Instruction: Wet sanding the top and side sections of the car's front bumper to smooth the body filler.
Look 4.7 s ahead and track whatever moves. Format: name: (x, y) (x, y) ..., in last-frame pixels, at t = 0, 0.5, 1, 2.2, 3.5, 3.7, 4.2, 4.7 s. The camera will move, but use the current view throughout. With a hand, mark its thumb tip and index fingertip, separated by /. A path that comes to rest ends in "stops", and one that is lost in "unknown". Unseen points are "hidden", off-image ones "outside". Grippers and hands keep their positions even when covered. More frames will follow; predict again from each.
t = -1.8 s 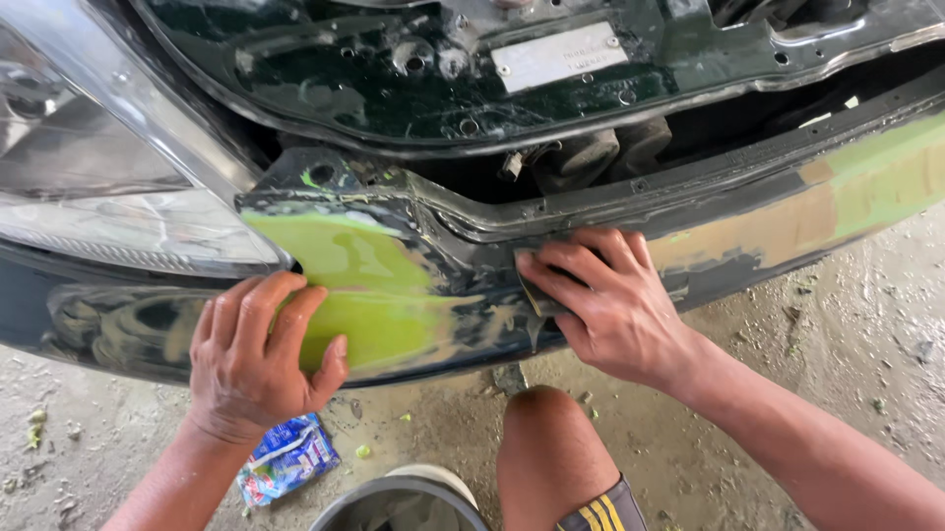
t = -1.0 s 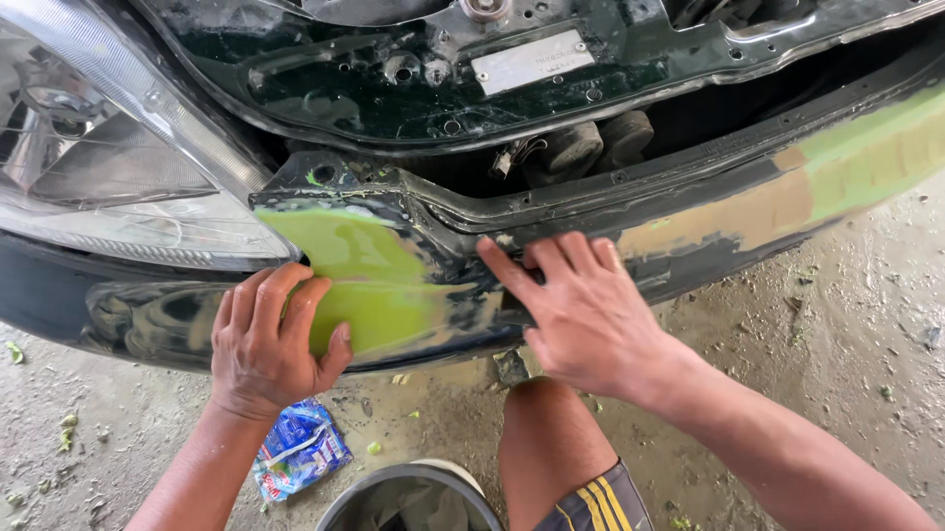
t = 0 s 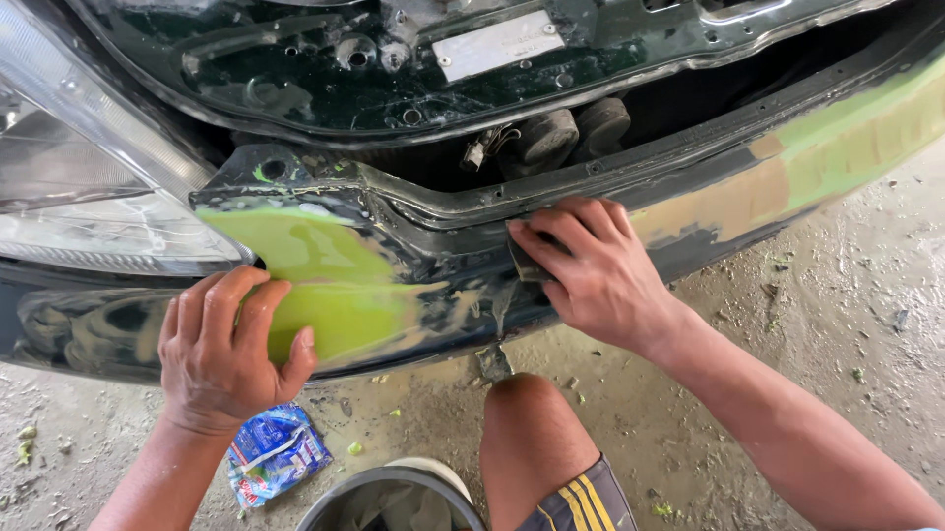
folded dark sandpaper: (530, 258) (529, 264) (527, 261) (558, 265) (485, 261) (466, 269) (457, 271) (461, 281)
right hand: (555, 269)/(516, 228) (557, 279)/(514, 235) (552, 271)/(511, 231) (568, 295)/(538, 230) (492, 275)/(462, 241) (476, 290)/(443, 250) (468, 286)/(434, 247) (471, 295)/(438, 259)

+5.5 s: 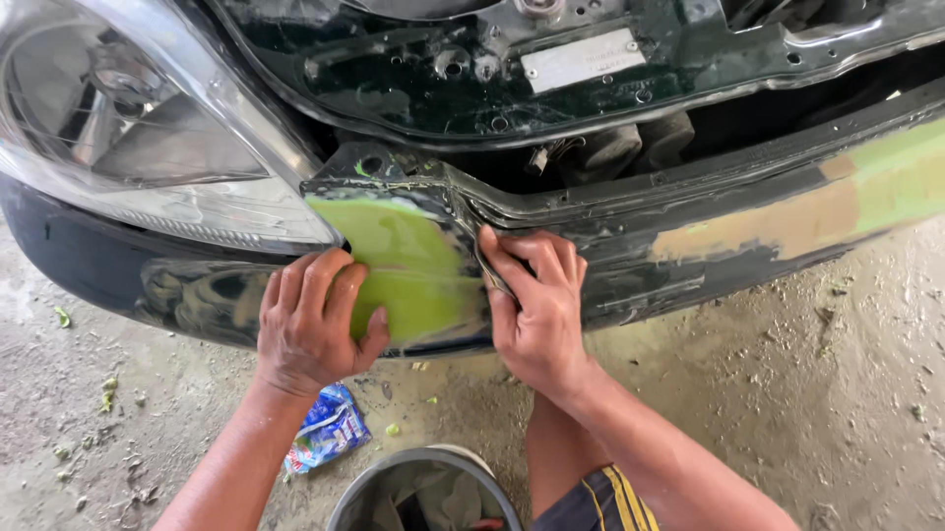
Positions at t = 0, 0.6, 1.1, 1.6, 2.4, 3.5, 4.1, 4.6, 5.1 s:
folded dark sandpaper: (496, 271) (586, 338) (481, 481) (580, 452) (605, 432) hidden (600, 378) (570, 244) (566, 243)
left hand: (384, 314)/(359, 269) (367, 330)/(347, 292) unknown
right hand: (492, 280)/(482, 241) (565, 344)/(545, 326) (480, 486)/(486, 488) (579, 455)/(570, 464) (606, 434)/(585, 439) (397, 508)/(413, 475) (562, 355)/(569, 324) (580, 233)/(565, 218) (590, 226)/(562, 217)

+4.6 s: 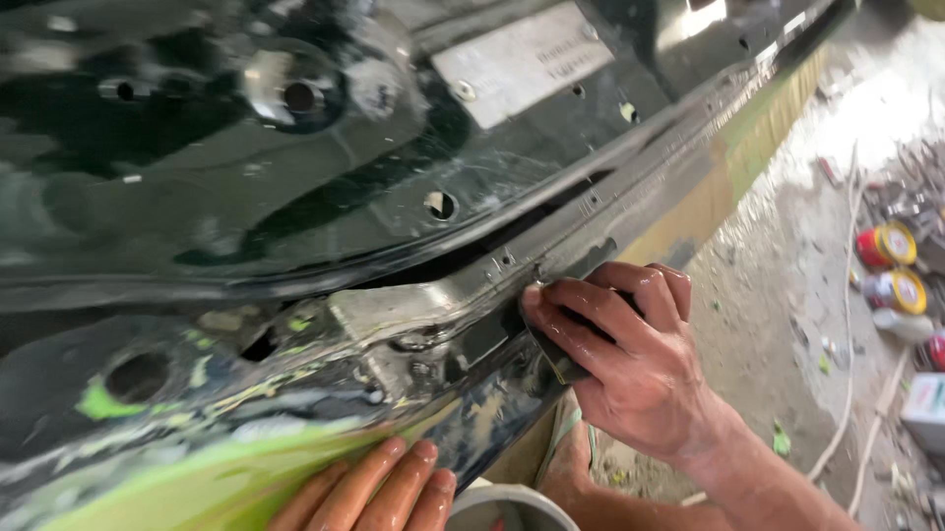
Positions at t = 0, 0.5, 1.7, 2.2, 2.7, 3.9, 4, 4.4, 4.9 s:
folded dark sandpaper: (558, 348) (552, 347) (535, 375) (523, 378) (516, 384) (609, 424) (570, 397) (524, 417) (581, 353)
left hand: (444, 495)/(449, 474) (438, 488)/(443, 470) outside/(451, 480) outside/(452, 480) outside/(450, 487) outside/(454, 494) outside/(452, 495) outside/(453, 491) outside/(455, 485)
right hand: (572, 330)/(530, 304) (581, 316)/(527, 305) (558, 358)/(498, 338) (566, 363)/(493, 331) (562, 368)/(493, 338) (589, 424)/(548, 358) (578, 419)/(531, 316) (518, 439)/(483, 339) (576, 376)/(556, 284)

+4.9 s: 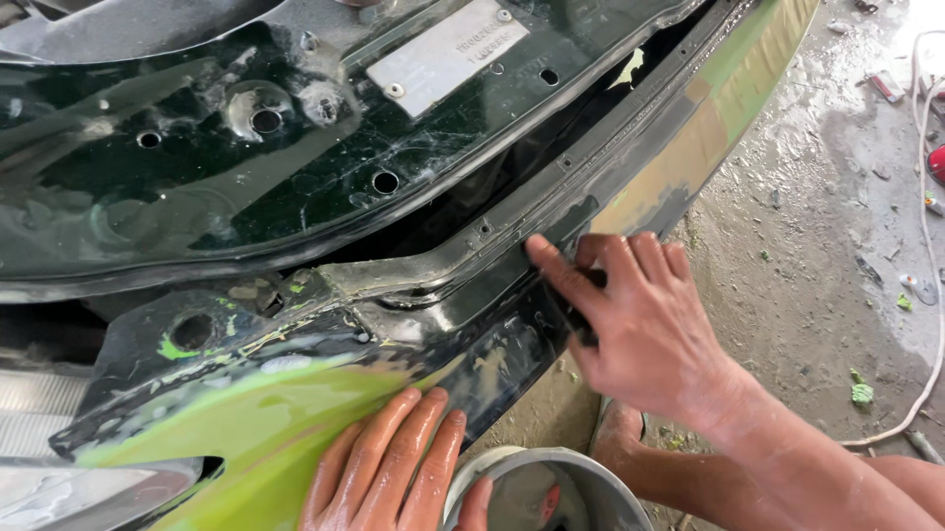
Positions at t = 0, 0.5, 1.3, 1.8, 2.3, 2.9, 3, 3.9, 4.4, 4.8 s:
folded dark sandpaper: (573, 301) (560, 287) (550, 292) (542, 294) (541, 301) (551, 296) (550, 296) (509, 333) (492, 355) (485, 366)
right hand: (575, 325)/(538, 241) (585, 270)/(525, 260) (564, 277)/(513, 262) (554, 278)/(512, 263) (571, 284)/(516, 272) (574, 285)/(518, 261) (577, 285)/(520, 265) (529, 315)/(484, 296) (481, 343)/(459, 316) (491, 354)/(453, 326)

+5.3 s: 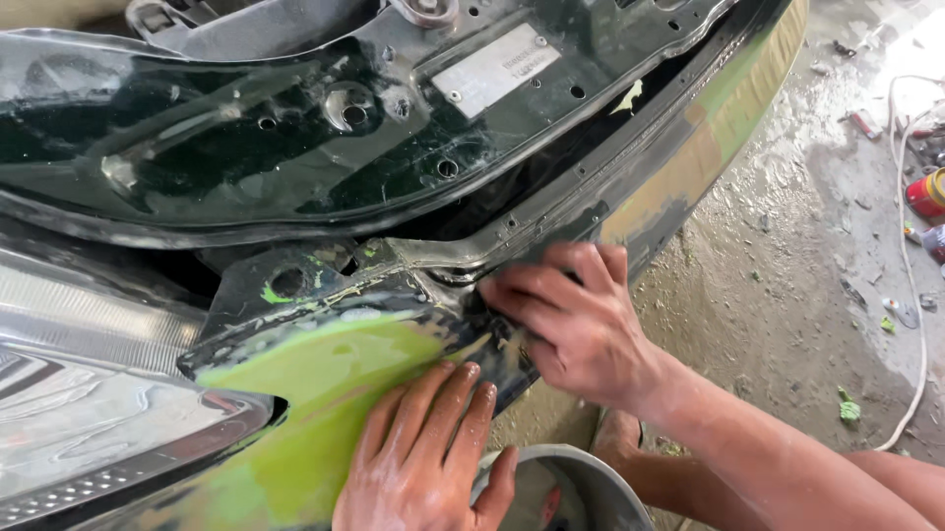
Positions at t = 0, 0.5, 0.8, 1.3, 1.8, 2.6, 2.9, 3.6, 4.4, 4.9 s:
folded dark sandpaper: (511, 319) (510, 318) (509, 326) (762, 379) (727, 307) (696, 260) (611, 251) (623, 243) (605, 269) (598, 275)
left hand: (509, 439)/(487, 385) (509, 444)/(485, 390) (506, 448)/(482, 391) (544, 431)/(516, 366) (629, 330)/(553, 269) (555, 385)/(528, 346) (431, 416)/(417, 407) stops
right hand: (534, 309)/(486, 288) (531, 317)/(487, 295) (524, 323)/(487, 305) (781, 349)/(730, 297) (725, 330)/(720, 309) (651, 303)/(632, 275) (542, 305)/(523, 276) (551, 284)/(527, 265) (522, 318)/(500, 291) (523, 313)/(509, 283)

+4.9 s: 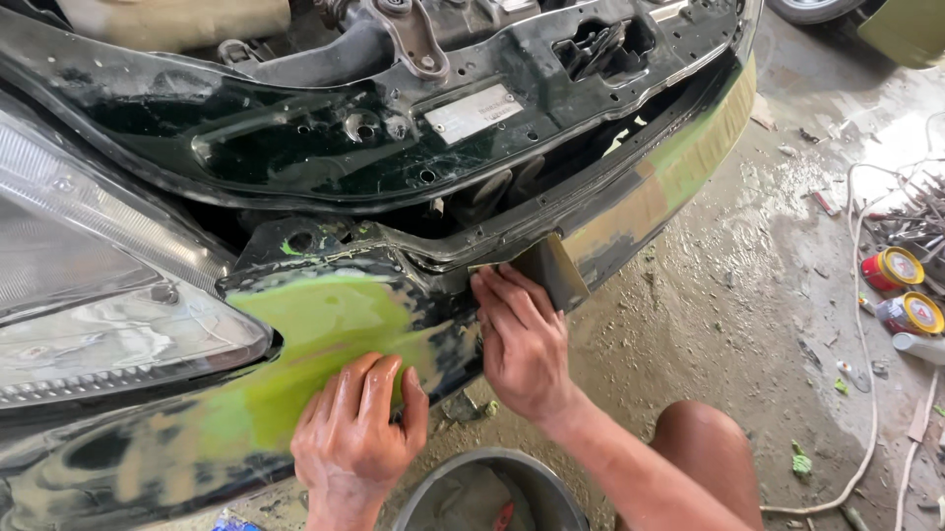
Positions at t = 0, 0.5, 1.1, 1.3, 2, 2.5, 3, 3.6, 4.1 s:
folded dark sandpaper: (548, 274) (548, 263) (624, 316) (619, 351) (636, 353) (636, 352) (623, 350) (627, 346) (522, 285)
left hand: (404, 367)/(396, 359) (404, 366)/(395, 358) (438, 375)/(428, 354) (513, 353)/(455, 282) (599, 305)/(548, 240) (563, 327)/(517, 255) (507, 357)/(462, 278) (374, 366)/(369, 356) (351, 381)/(348, 371)
right hand: (487, 300)/(479, 274) (487, 295)/(474, 271) (635, 332)/(613, 309) (630, 355)/(624, 334) (655, 357)/(667, 355) (653, 359)/(666, 360) (641, 352)/(639, 342) (658, 353)/(643, 328) (474, 321)/(454, 284)

